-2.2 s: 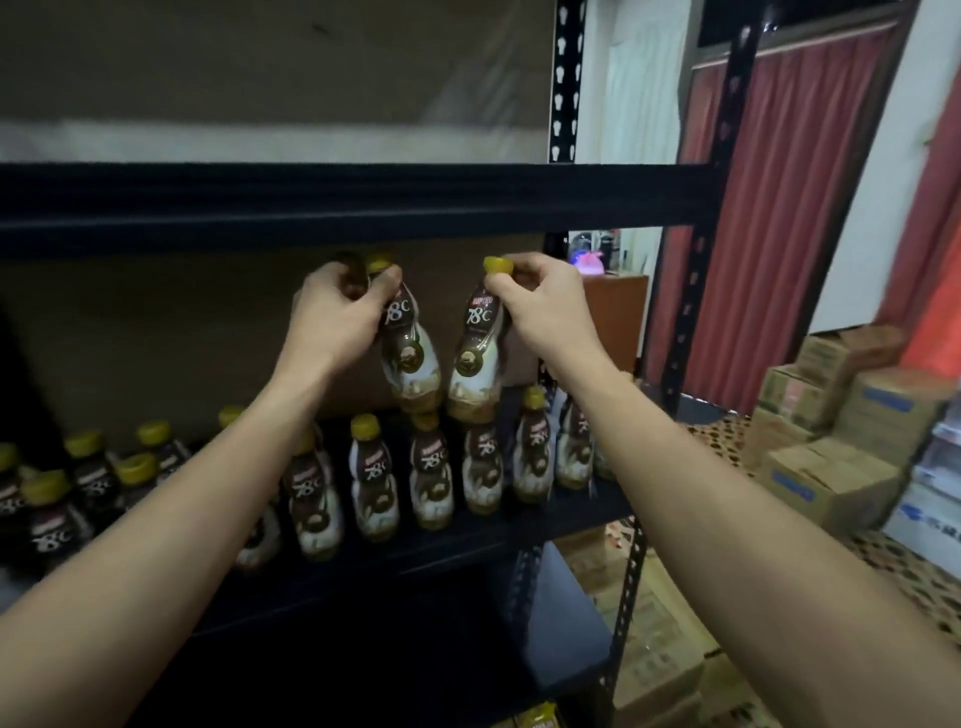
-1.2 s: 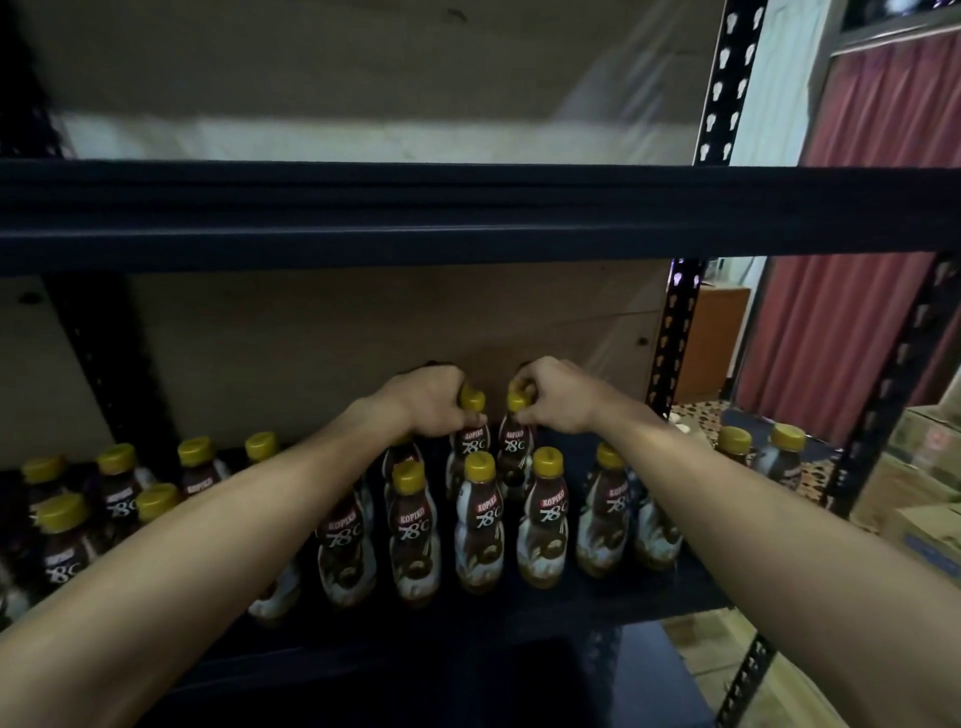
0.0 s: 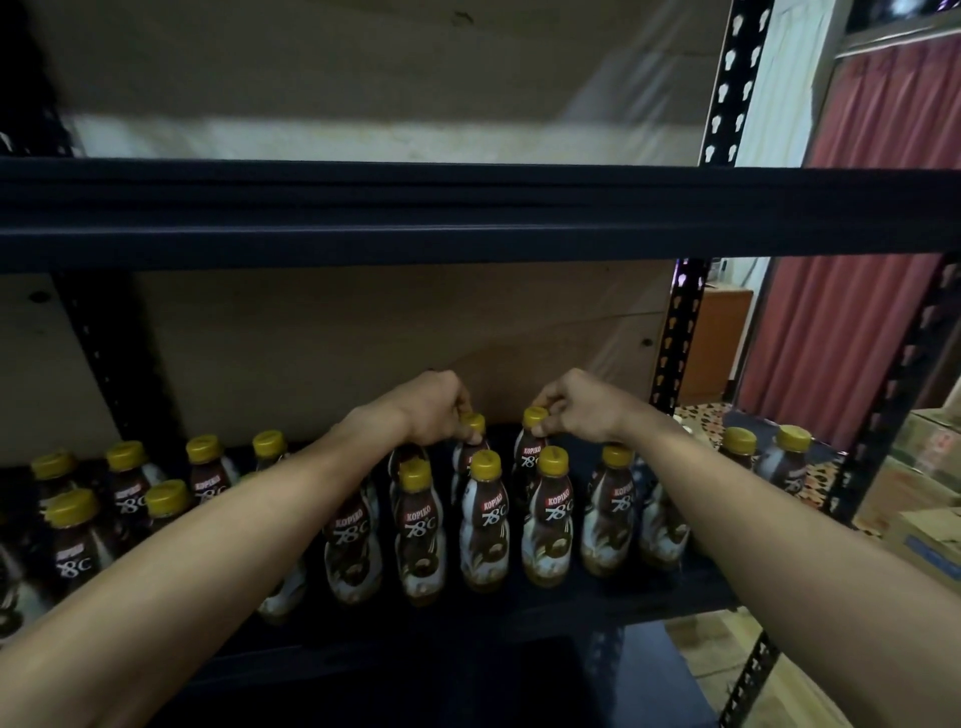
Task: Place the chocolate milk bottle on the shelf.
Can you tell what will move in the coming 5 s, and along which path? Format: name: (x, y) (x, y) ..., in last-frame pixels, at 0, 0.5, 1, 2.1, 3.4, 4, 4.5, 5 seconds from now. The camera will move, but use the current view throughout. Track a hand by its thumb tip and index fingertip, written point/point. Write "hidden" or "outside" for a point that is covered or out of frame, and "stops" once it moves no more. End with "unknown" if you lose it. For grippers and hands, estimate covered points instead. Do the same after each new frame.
left hand: (480, 436)/(470, 425) (482, 440)/(470, 419) (435, 431)/(431, 396) (506, 426)/(497, 416) (625, 495)/(621, 453) outside outside outside
right hand: (530, 433)/(529, 419) (536, 434)/(522, 412) (488, 408)/(484, 378) (526, 403)/(513, 406) (660, 493)/(645, 479) outside outside outside

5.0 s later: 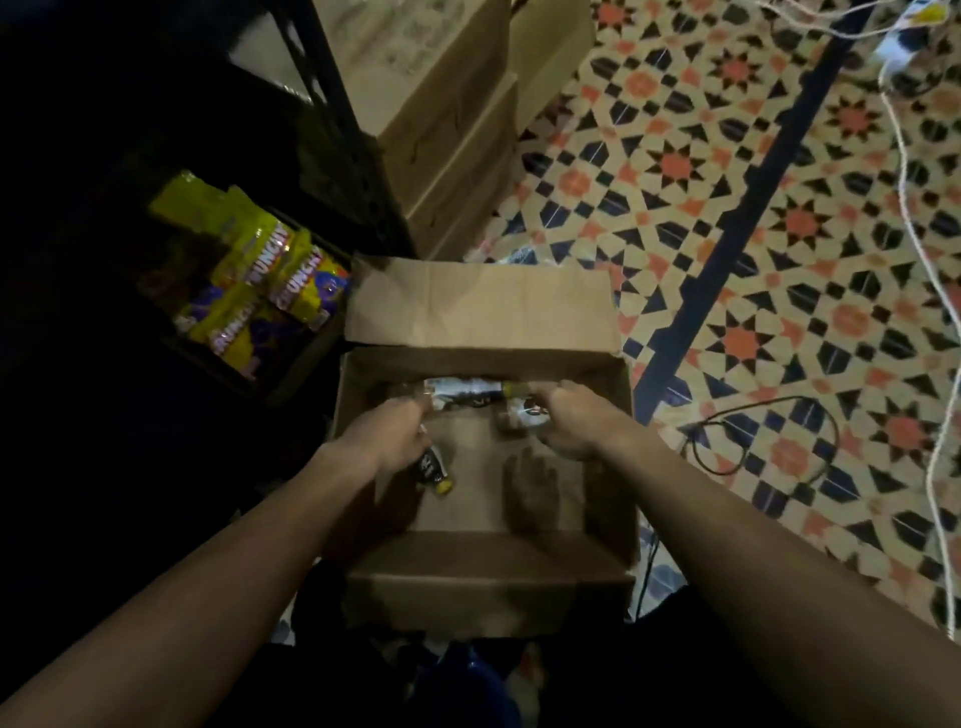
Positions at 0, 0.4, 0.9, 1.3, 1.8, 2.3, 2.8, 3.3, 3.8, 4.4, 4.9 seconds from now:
yellow-capped chocolate milk bottle: (429, 464) (432, 458) (420, 444) (442, 455) (369, 419) hidden hidden hidden hidden hidden hidden
yellow-capped chocolate milk bottle: (527, 413) (523, 414) (510, 417) (490, 411) (489, 362) hidden hidden hidden hidden hidden hidden
left hand: (436, 431)/(436, 408) (425, 434)/(435, 415) (433, 462)/(452, 438) (450, 467)/(452, 440) (401, 345)/(394, 333) unknown
right hand: (533, 433)/(532, 401) (551, 425)/(556, 379) (534, 437)/(545, 404) (500, 427)/(511, 397) (509, 376)/(500, 327) unknown

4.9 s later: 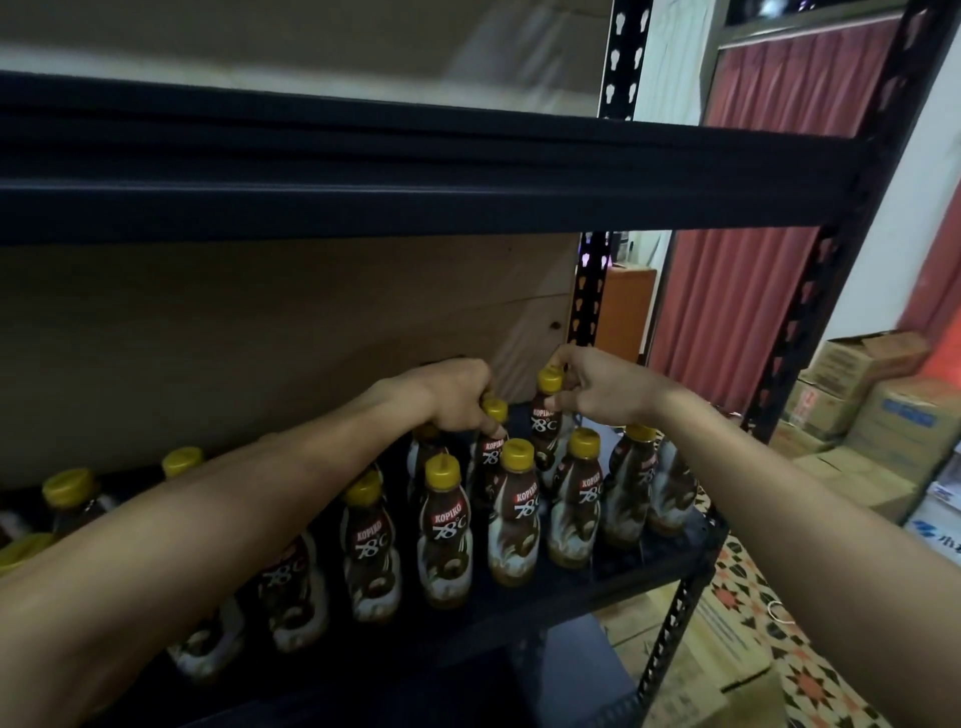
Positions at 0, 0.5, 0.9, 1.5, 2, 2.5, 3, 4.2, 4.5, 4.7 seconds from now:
yellow-capped chocolate milk bottle: (548, 420) (547, 440) stops
left hand: (504, 435)/(478, 419) (503, 425)/(491, 404) (503, 422)/(499, 408) (503, 424)/(492, 411) (579, 390)/(563, 379) (600, 454)/(587, 439) (609, 454)/(589, 442) (681, 385)/(661, 353) (763, 532)/(746, 496) (789, 654)/(768, 603)
right hand: (543, 399)/(545, 387) (550, 429)/(554, 416) (538, 412)/(554, 397) (547, 408)/(539, 398) (596, 388)/(588, 373) (634, 429)/(621, 420) (670, 415)/(668, 404) (729, 410)/(702, 396) (814, 534)/(784, 517) (873, 658)/(840, 637)

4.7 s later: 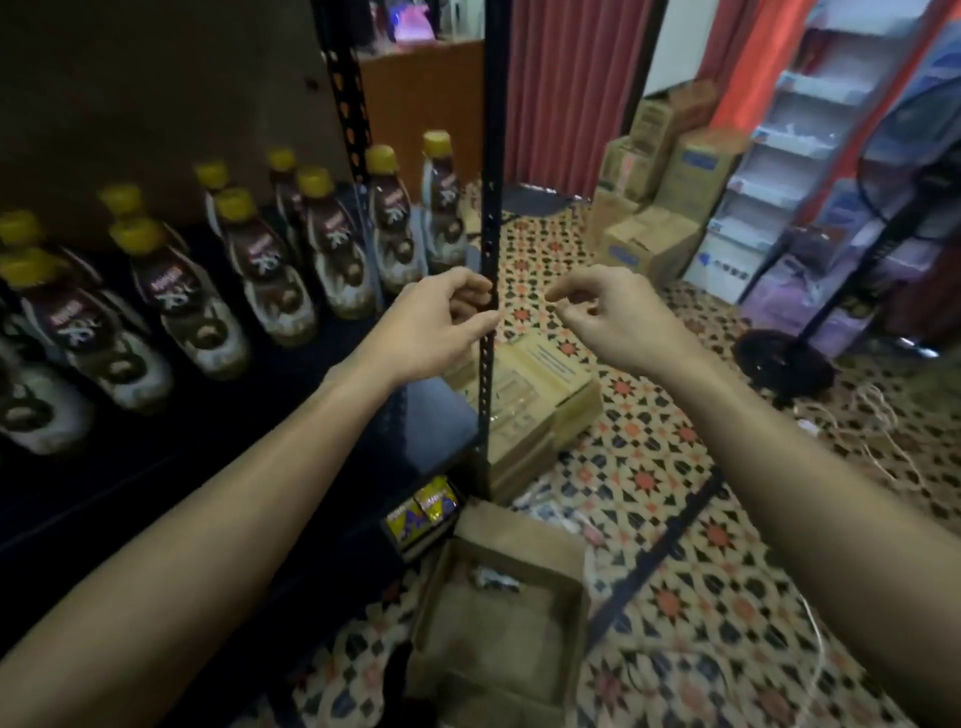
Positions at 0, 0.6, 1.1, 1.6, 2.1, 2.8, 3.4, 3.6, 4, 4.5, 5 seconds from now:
yellow-capped chocolate milk bottle: (495, 579) (495, 579) (495, 579) (503, 576) (491, 582) (506, 562) (513, 451) (512, 387) (387, 194) outside (317, 93)
left hand: (501, 313)/(495, 287) (539, 491)/(535, 471) (506, 566)/(503, 557) (508, 583)/(515, 574) (506, 593)/(518, 581) (527, 548)/(526, 544) (531, 414)/(527, 418) (526, 332)/(530, 338) (377, 73)/(379, 51) outside (338, 36)/(324, 7)
right hand: (560, 299)/(546, 296) (596, 491)/(587, 487) (576, 558)/(580, 546) (567, 575)/(582, 561) (567, 572)/(581, 559) (568, 564)/(580, 562) (590, 460)/(595, 459) (589, 378)/(595, 369) (511, 218)/(516, 206) (390, 131)/(400, 113) (365, 156)/(374, 145)

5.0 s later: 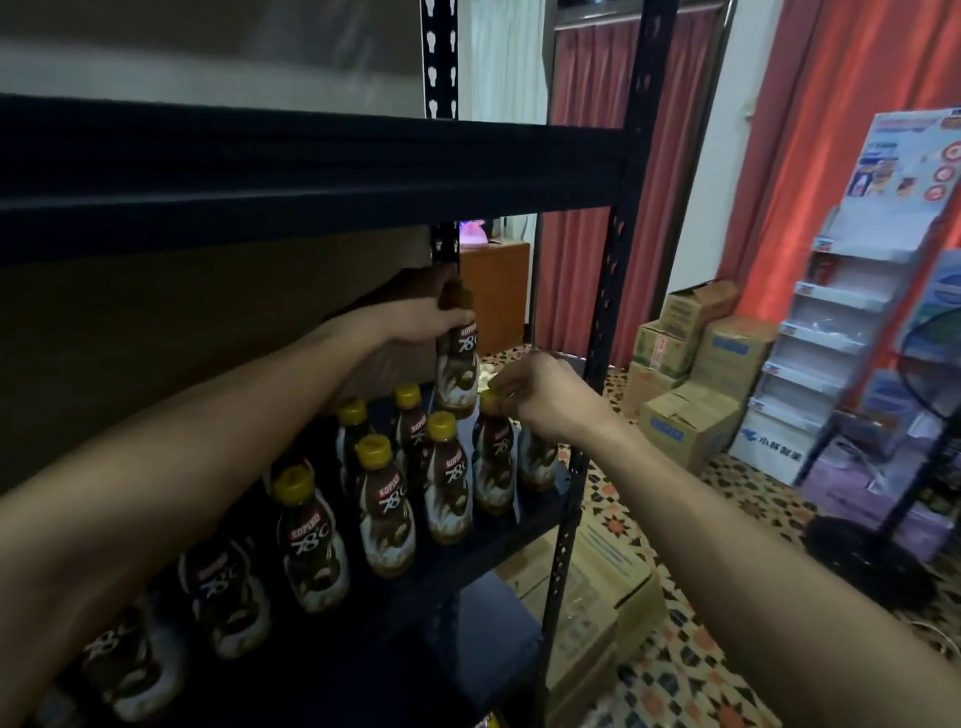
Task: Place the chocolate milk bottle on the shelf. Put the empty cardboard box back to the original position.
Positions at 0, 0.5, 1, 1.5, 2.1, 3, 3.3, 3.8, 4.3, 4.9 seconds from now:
yellow-capped chocolate milk bottle: (456, 357) (456, 406) (457, 406) (465, 404) (465, 404) (466, 402) (466, 407) (466, 407) hidden hidden
left hand: (477, 315)/(465, 290) (465, 389)/(460, 369) (465, 394)/(466, 369) (472, 390)/(471, 366) (478, 390)/(473, 354) (481, 373)/(474, 354) (499, 321)/(487, 301) (585, 514)/(575, 488) (612, 718)/(600, 695) outside
right hand: (486, 403)/(491, 388) (490, 405)/(494, 389) (494, 406)/(495, 389) (495, 407)/(497, 387) (517, 400)/(507, 357) (551, 394)/(531, 365) (553, 398)/(540, 362) (640, 549)/(637, 517) outside outside

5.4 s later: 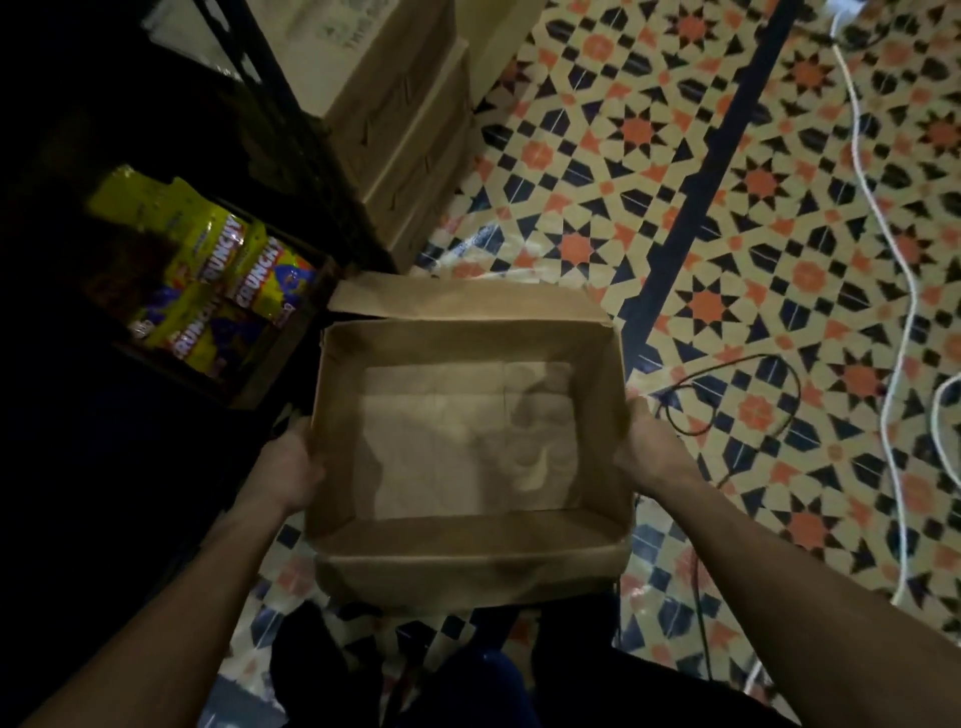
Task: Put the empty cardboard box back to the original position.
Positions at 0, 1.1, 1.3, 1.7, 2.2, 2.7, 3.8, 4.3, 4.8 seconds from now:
open cardboard box: (468, 443) hidden hidden hidden hidden hidden outside outside outside

